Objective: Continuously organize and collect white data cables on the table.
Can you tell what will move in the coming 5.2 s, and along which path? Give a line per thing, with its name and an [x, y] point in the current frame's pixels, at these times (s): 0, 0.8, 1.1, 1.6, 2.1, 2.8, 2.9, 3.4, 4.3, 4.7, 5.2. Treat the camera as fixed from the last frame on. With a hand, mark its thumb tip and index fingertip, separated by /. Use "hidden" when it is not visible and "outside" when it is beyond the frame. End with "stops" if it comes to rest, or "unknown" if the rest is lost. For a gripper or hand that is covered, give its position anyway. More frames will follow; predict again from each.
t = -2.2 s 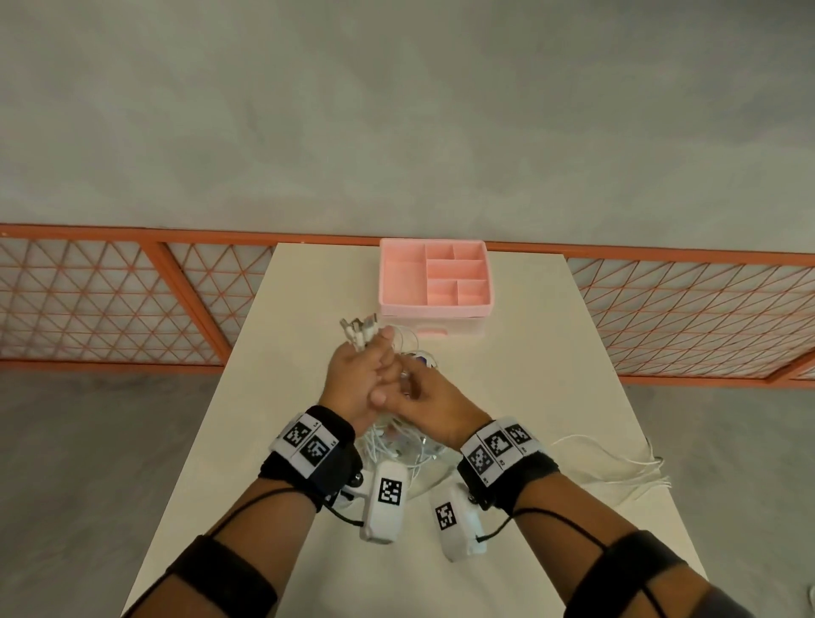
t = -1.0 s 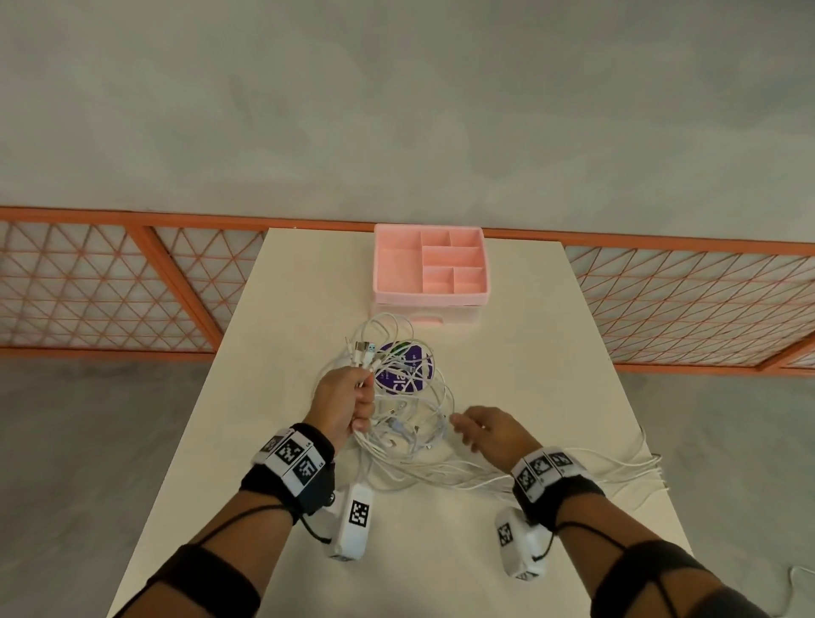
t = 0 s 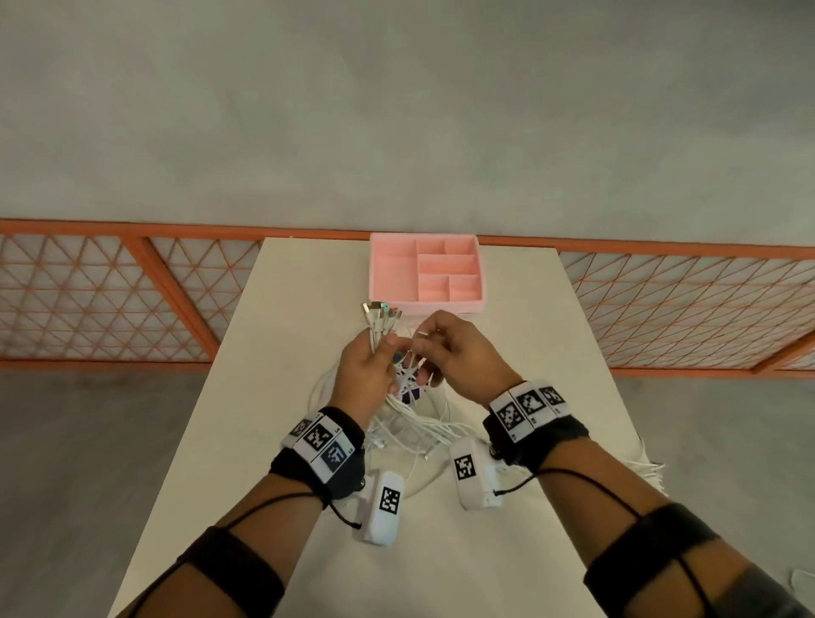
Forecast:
bundle of white data cables: [418, 423] [420, 441] [414, 432] [427, 455] [413, 425] [415, 445] [420, 447] [426, 450] [408, 445] [413, 449] [401, 433]
white data cable: [415, 357] [415, 260] [428, 279] [503, 263] [430, 310] [479, 236] [492, 217] [490, 304] [422, 351] [408, 371] [397, 397]
left hand: [389, 335]/[403, 344] [392, 350]/[397, 361] [400, 347]/[408, 351] [402, 362]/[406, 370] [399, 343]/[405, 346] [404, 363]/[410, 369] [404, 364]/[407, 369] [377, 362]/[387, 373] [394, 368]/[406, 381] [396, 362]/[408, 374] [364, 349]/[385, 369]
right hand: [416, 342]/[422, 345] [463, 287]/[461, 277] [406, 347]/[405, 351] [528, 239]/[521, 239] [434, 344]/[431, 345] [435, 285]/[435, 296] [445, 265]/[445, 279] [515, 305]/[501, 303] [429, 361]/[417, 348] [408, 364]/[410, 371] [398, 405]/[399, 408]

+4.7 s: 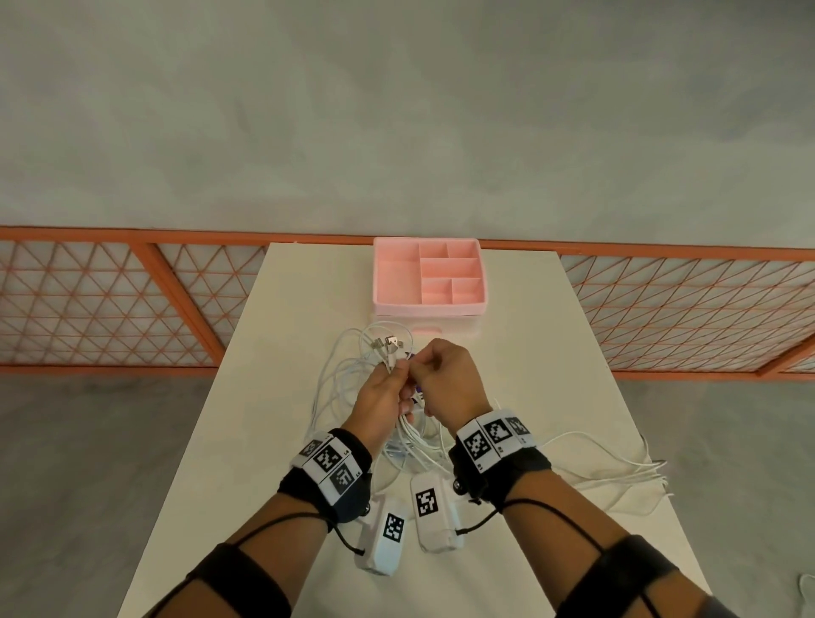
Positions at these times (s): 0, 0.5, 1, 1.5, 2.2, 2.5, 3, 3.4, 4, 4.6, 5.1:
bundle of white data cables: [418, 446] [406, 431] [417, 432] [426, 440] [433, 456] [420, 443] [423, 445] [427, 442] [408, 406] [438, 417] [439, 481]
white data cable: [413, 370] [403, 395] [500, 397] [547, 437] hidden hidden hidden hidden hidden hidden hidden
left hand: [401, 361]/[413, 373] [370, 349]/[391, 368] [332, 335]/[345, 353] [351, 338]/[364, 357] [419, 361]/[429, 379] [420, 379]/[430, 389] [423, 384]/[432, 401] [435, 396]/[441, 403] [403, 344]/[394, 365] [316, 324]/[321, 348] [372, 363]/[358, 384]
right hand: [413, 363]/[415, 369] [404, 403]/[404, 406] [549, 405]/[546, 412] [658, 357]/[652, 349] [488, 342]/[485, 340] [396, 340]/[389, 332] [404, 346]/[394, 351] [408, 348]/[400, 349] [404, 415]/[429, 435] [586, 440]/[596, 454] [603, 520]/[607, 499]

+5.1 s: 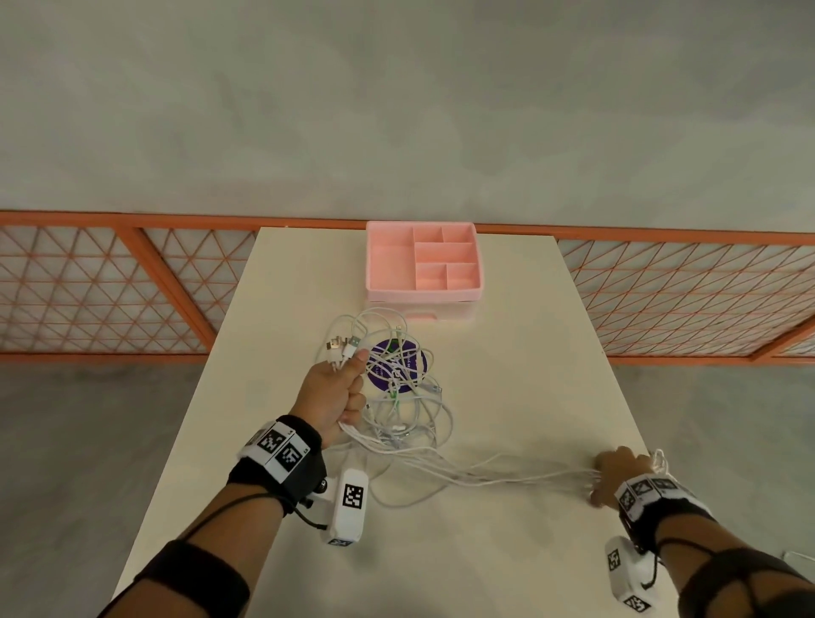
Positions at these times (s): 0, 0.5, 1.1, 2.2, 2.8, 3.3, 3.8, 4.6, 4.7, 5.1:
bundle of white data cables: [433, 469] [420, 464] [424, 457] [429, 445] [436, 457] [444, 461] [427, 451] [415, 439] [409, 430] [410, 425]
white data cable: hidden hidden [473, 415] [467, 326] [500, 248] [490, 233] [460, 320] [533, 340] [531, 341] [523, 343]
left hand: [363, 351]/[350, 372] [381, 367]/[358, 379] [379, 356]/[364, 369] [399, 357]/[396, 366] [386, 364]/[381, 375] [391, 365]/[387, 375] [390, 362]/[388, 365] [406, 345]/[403, 372] [395, 340]/[405, 356] [392, 338]/[403, 362]
right hand: [596, 505]/[601, 484] [468, 438]/[463, 450] [463, 426]/[462, 428] [456, 285]/[451, 290] [542, 237]/[526, 240] [565, 255]/[549, 243] [464, 303]/[461, 309] [425, 342]/[407, 338] [404, 350]/[392, 349] [402, 334]/[395, 333]

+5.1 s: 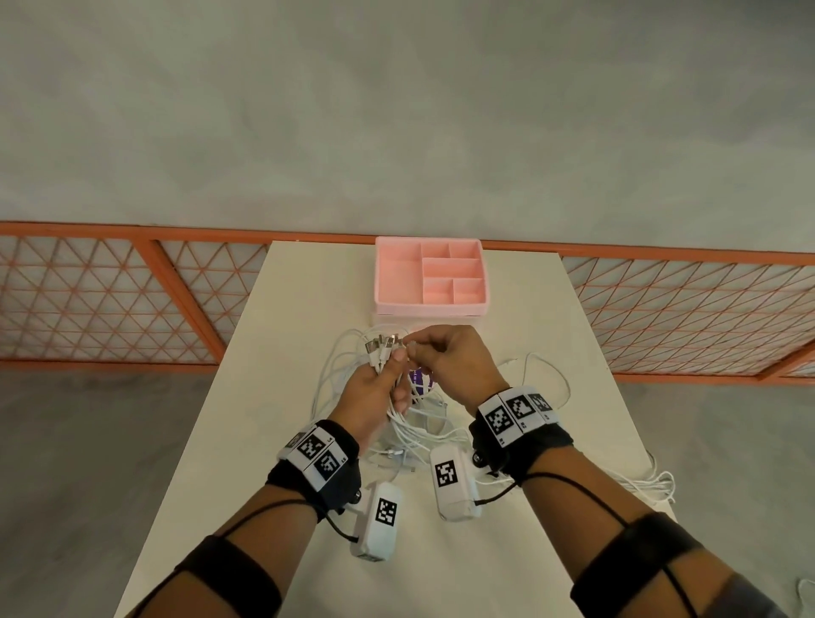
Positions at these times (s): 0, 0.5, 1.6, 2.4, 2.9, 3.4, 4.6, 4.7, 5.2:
bundle of white data cables: [418, 436] [421, 438] [419, 411] [441, 456] [426, 473] [420, 457] [412, 429] [405, 423] [437, 448]
white data cable: [528, 357] [529, 356] [495, 385] [554, 446] [595, 435] [583, 434] hidden hidden hidden
white data cable: hidden hidden hidden hidden hidden [392, 395] [392, 255] [377, 226] [408, 220]
left hand: [401, 350]/[412, 374] [418, 398]/[422, 409] [310, 326]/[303, 333] [361, 356]/[353, 364] [363, 394]/[352, 396] [384, 374]/[381, 382] [380, 331]/[386, 335] [380, 333]/[380, 338] [392, 351]/[389, 351]
right hand: [411, 346]/[404, 346] [391, 355]/[386, 345] [524, 441]/[536, 451] [596, 495]/[619, 487] [462, 419]/[450, 421] [389, 404]/[392, 417] [398, 272]/[393, 287] [388, 265]/[380, 281] [450, 155]/[433, 162]

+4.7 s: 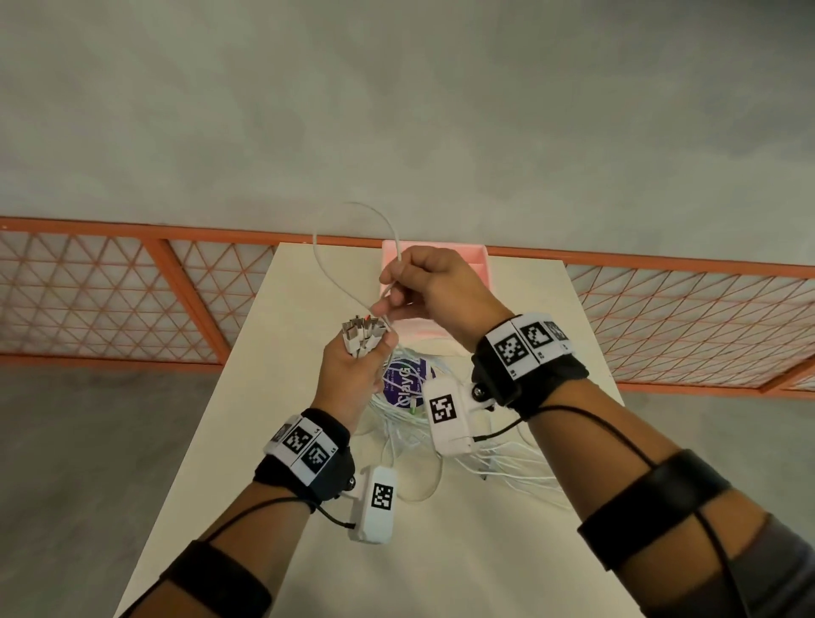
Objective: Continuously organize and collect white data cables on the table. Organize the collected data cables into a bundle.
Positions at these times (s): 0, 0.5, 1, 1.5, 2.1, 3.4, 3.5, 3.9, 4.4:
bundle of white data cables: [410, 423] [441, 449] [418, 427] [434, 464] [436, 463] [427, 445] [429, 447] [407, 437] [423, 458]
white data cable: [388, 229] [420, 223] [411, 308] [410, 274] [460, 278] [469, 387] [470, 387] [421, 341] [499, 349]
left hand: [388, 334]/[387, 339] [398, 353]/[395, 352] [398, 340]/[401, 340] [393, 370]/[389, 373] [375, 359]/[380, 366] [383, 350]/[384, 351] [389, 353]/[391, 354] [412, 364]/[415, 363] [390, 363]/[391, 366]
right hand: [398, 268]/[390, 283] [462, 161]/[445, 168] [406, 325]/[403, 332] [420, 244]/[410, 256] [474, 265]/[466, 269] [467, 405]/[470, 423] [467, 400]/[477, 426] [422, 339]/[415, 353] [518, 285]/[508, 284]

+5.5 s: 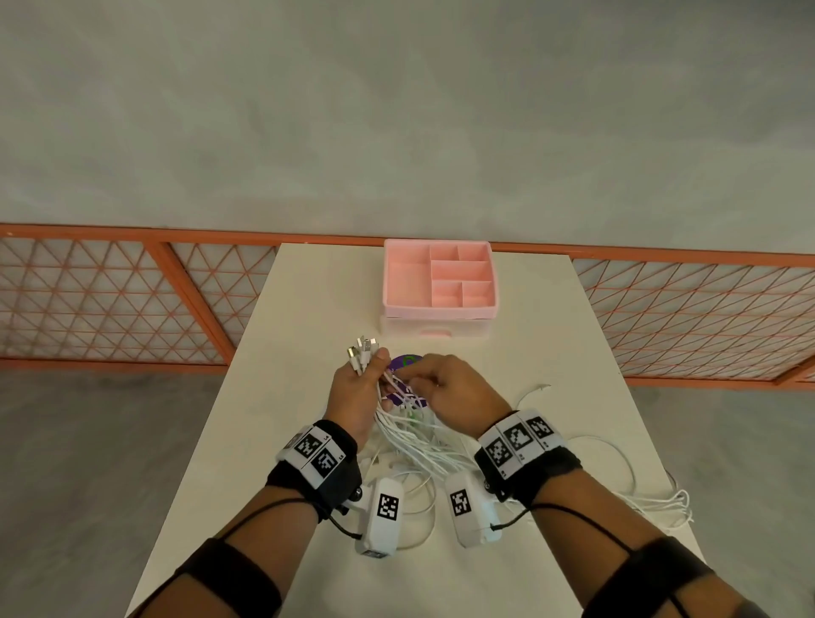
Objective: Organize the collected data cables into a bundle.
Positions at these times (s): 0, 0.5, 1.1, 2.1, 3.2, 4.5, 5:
bundle of white data cables: [418, 443] [415, 437] [418, 437] [447, 438] [466, 448] [517, 429] [428, 466]
white data cable: [401, 389] hidden hidden [530, 394] [517, 404] hidden hidden
left hand: [384, 353]/[392, 365] [407, 375]/[421, 377] [409, 358]/[417, 364] [367, 329]/[375, 349] [390, 329]/[401, 347] [400, 341]/[404, 360] [368, 335]/[374, 358]
right hand: [413, 378]/[392, 375] [381, 356]/[378, 323] [382, 350]/[396, 314] [566, 402]/[570, 406] [522, 387]/[520, 377] [709, 333]/[720, 372] [545, 491]/[545, 443]

